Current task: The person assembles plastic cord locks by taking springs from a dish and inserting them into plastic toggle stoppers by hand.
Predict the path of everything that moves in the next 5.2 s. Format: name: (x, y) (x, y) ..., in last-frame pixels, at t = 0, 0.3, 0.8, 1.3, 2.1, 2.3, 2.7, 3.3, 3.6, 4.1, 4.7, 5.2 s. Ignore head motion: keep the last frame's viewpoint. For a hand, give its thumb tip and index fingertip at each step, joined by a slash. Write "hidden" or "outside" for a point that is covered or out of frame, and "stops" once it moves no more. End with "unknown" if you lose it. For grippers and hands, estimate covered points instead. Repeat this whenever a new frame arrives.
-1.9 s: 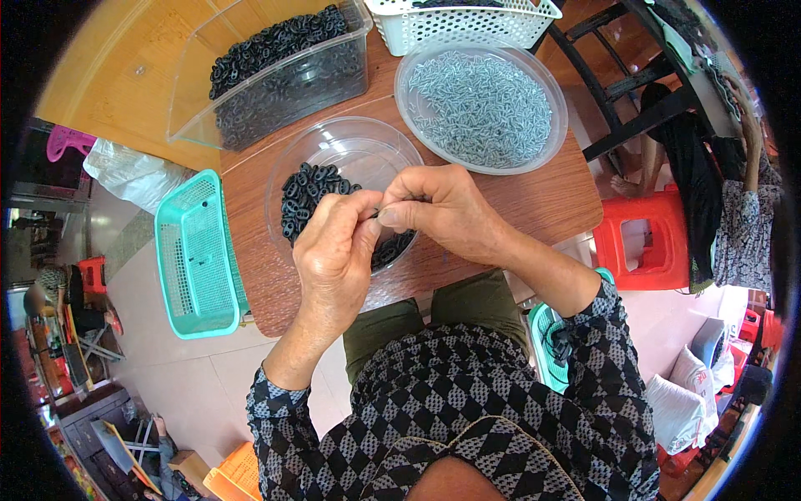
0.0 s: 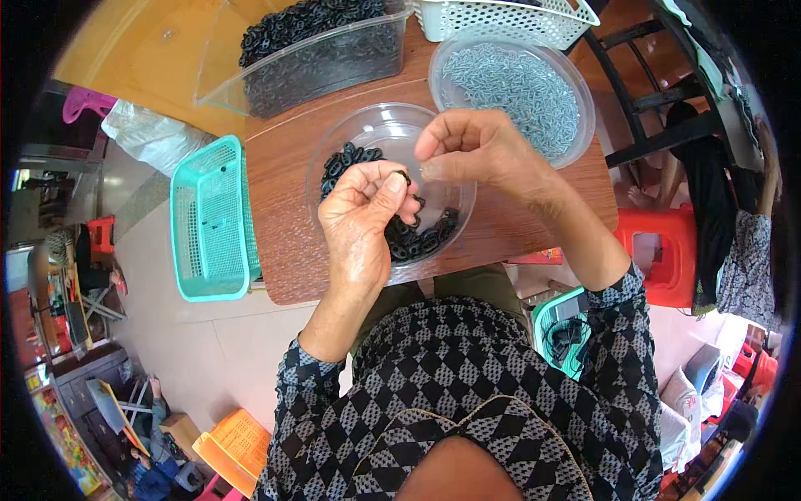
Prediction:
black plastic toggle plunger: (403, 178) (393, 178) (395, 185) (391, 190) (382, 181) (380, 178) (371, 158) (341, 162) (350, 178) (360, 184) (371, 180) (377, 184)
small metal spring: (423, 167) (404, 174) (401, 180) (397, 188) (388, 178) (385, 175) (370, 168) (349, 160) (358, 174) (368, 181) (379, 176) (385, 180)
left hand: (400, 179)/(402, 175) (390, 181)/(389, 172) (388, 185)/(391, 177) (386, 188)/(389, 182) (379, 181)/(383, 182) (375, 179)/(378, 178) (374, 161)/(376, 158) (338, 163)/(341, 158) (343, 178)/(345, 172) (354, 185)/(356, 179) (362, 184)/(369, 176) (365, 184)/(370, 178)
right hand: (435, 169)/(427, 158) (415, 183)/(409, 172) (410, 184)/(406, 170) (404, 189)/(403, 178) (396, 180)/(394, 171) (397, 178)/(394, 170) (386, 157)/(392, 160) (402, 145)/(401, 140) (416, 187)/(414, 182) (408, 192)/(407, 183) (407, 187)/(402, 177) (407, 180)/(401, 164)

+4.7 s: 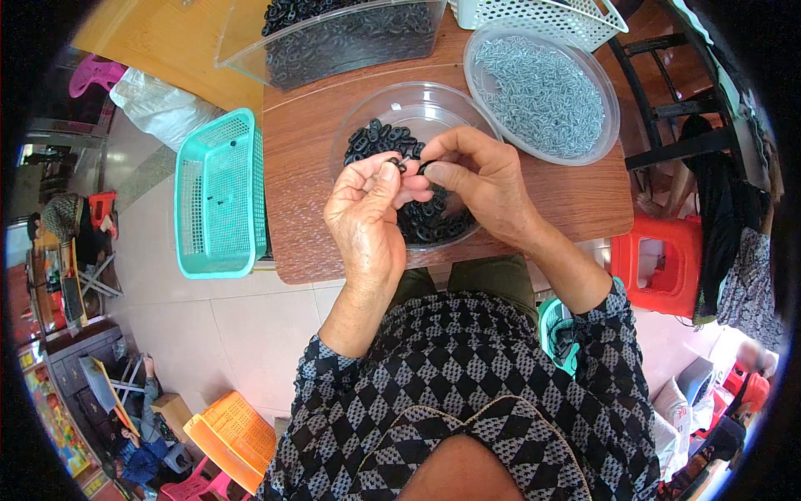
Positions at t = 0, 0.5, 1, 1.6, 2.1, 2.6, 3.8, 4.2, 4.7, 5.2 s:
black plastic toggle plunger: (396, 164) (401, 169) (411, 176) hidden hidden hidden (408, 180) (416, 182) stops
small metal spring: (404, 160) (410, 165) (418, 173) (426, 180) (425, 181) hidden hidden hidden hidden hidden
left hand: (386, 168)/(393, 159) (388, 168)/(393, 162) (404, 177)/(403, 169) (415, 181)/(398, 161) (413, 181)/(397, 159) (414, 183)/(397, 159) (400, 177)/(392, 160) (403, 176)/(398, 156) (402, 181)/(402, 163) (407, 186)/(401, 159)
right hand: (432, 174)/(428, 164) (433, 167)/(427, 151) (438, 158)/(427, 149) (433, 154)/(427, 155) (429, 156)/(424, 158) (427, 162)/(424, 165) (418, 201)/(416, 169) stops

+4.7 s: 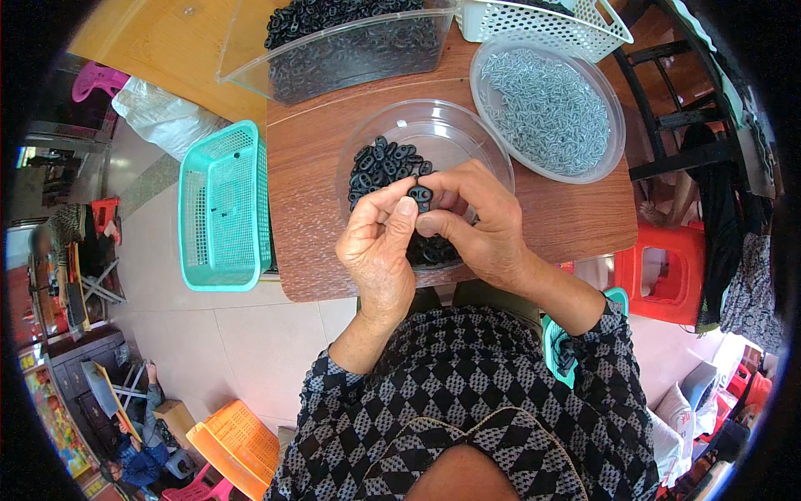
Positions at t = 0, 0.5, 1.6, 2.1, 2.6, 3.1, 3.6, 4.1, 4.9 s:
black oval toggle housing: (421, 194) (422, 197) (421, 206) (427, 206) (443, 205) hidden hidden hidden hidden
left hand: (407, 205)/(406, 186) (412, 210)/(405, 182) (410, 220)/(404, 198) (410, 213)/(414, 200) (425, 205)/(431, 199) (391, 195)/(388, 178) (395, 200)/(392, 186) (416, 186)/(420, 169) (430, 192)/(441, 182)
right hand: (425, 224)/(428, 187) (427, 226)/(429, 190) (424, 228)/(428, 195) (431, 220)/(435, 197) (447, 216)/(454, 195) (559, 7)/(562, 4) (549, 152)/(558, 145) (551, 195)/(557, 183) (496, 102)/(497, 98)

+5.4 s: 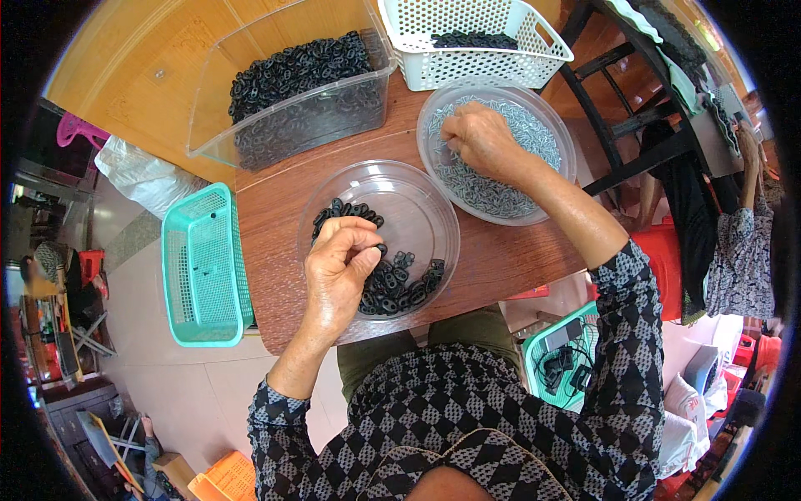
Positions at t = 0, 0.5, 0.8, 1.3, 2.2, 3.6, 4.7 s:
right hand: (454, 144)/(454, 140) (443, 147)/(446, 145) (440, 147)/(444, 145) (449, 142)/(456, 142) (442, 145)/(451, 143) (409, 253)/(407, 247) (395, 239)/(398, 238)

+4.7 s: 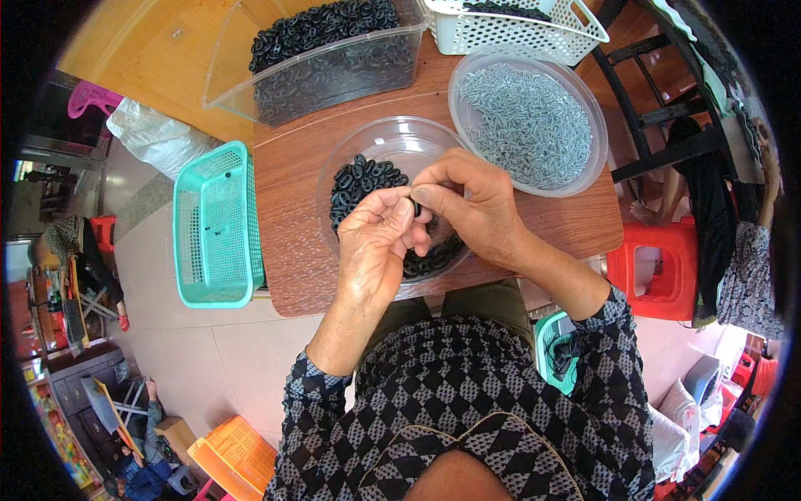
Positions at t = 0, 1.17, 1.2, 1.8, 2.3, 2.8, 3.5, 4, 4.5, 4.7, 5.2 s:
black plastic toggle piece: (414, 207) (435, 202) (437, 202) hidden hidden hidden hidden hidden hidden hidden hidden
small metal spring: hidden (446, 186) (447, 187) (457, 191) (461, 192) (420, 212) stops
left hand: (401, 199)/(413, 195) (425, 205)/(429, 192) (430, 208)/(434, 193) (442, 226)/(445, 219) (430, 235)/(437, 227) (402, 211)/(407, 205) (408, 220)/(411, 209) stops
right hand: (423, 197)/(426, 197) (458, 192)/(460, 185) (460, 192)/(461, 185) (469, 196)/(470, 188) (474, 198)/(474, 191) (435, 214)/(434, 212) (431, 218)/(429, 221) stops

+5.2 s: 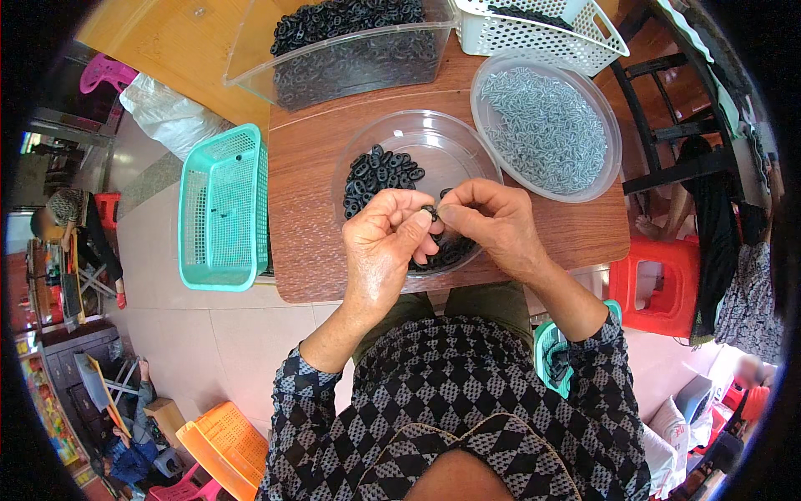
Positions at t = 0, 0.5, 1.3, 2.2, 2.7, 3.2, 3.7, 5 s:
small metal spring: (437, 209) (437, 210) (435, 211) (435, 205) (421, 185) (405, 199) (411, 195) (394, 185)
black plastic toggle plunger: (429, 213) (431, 215) (429, 215) (428, 209) (415, 194) (396, 202) (403, 199) (387, 191)
black oval toggle housing: hidden hidden hidden hidden hidden hidden (431, 186) (418, 203)
left hand: (423, 214)/(428, 204) (425, 216)/(429, 207) (425, 219)/(430, 209) (424, 211)/(427, 202) (409, 194)/(414, 182) (390, 200)/(393, 195) (395, 198)/(399, 190) (382, 192)/(385, 186)
right hand: (447, 215)/(443, 213) (447, 212)/(441, 212) (445, 217)/(441, 215) (445, 211)/(444, 209) (433, 194)/(438, 197) (455, 205)/(451, 194) (437, 186)/(429, 186) (427, 196)/(423, 203)

